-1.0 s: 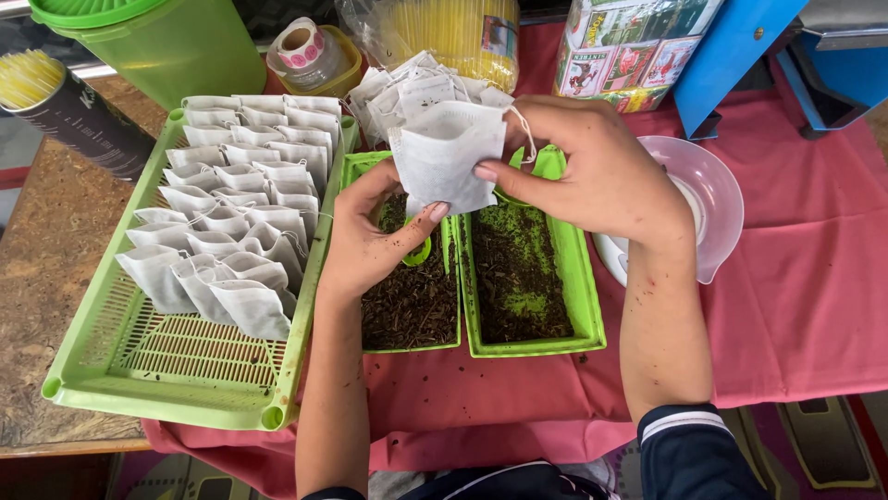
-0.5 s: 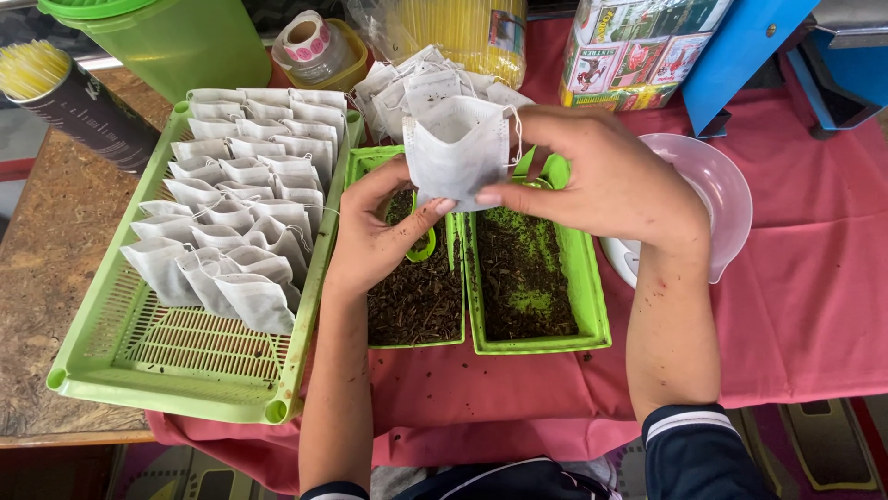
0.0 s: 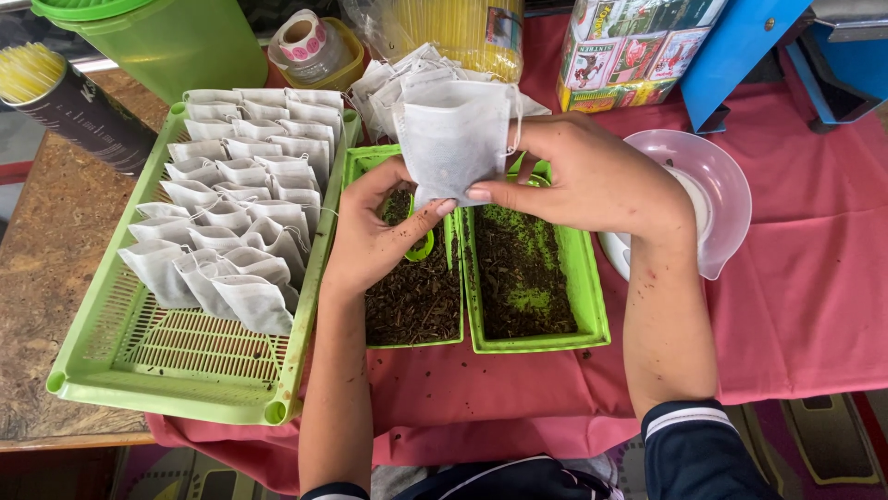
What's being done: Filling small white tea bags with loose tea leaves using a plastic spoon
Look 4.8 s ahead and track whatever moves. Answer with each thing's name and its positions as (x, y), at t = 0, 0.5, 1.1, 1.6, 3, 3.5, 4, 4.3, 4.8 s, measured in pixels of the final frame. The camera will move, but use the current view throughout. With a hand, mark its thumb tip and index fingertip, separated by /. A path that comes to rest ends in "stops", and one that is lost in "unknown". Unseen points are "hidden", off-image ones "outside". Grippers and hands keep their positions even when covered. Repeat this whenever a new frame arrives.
white drawstring tea bag: (454, 142) (439, 164) (435, 165) (436, 159) (433, 128) (423, 113) (422, 110) (432, 113) (441, 126)
left hand: (449, 203)/(434, 192) (434, 189)/(428, 165) (441, 195)/(432, 172) (443, 189)/(434, 167) (433, 190)/(422, 171) (421, 180)/(409, 175) (431, 179)/(360, 91) (429, 174)/(369, 91) (443, 184)/(405, 105)
right hand: (476, 195)/(483, 173) (465, 213)/(474, 196) (462, 170)/(469, 141) (563, 312)/(551, 238) (447, 167)/(441, 135) (450, 177)/(461, 167) (445, 170)/(463, 162) (442, 160)/(451, 125) (443, 149)/(479, 140)

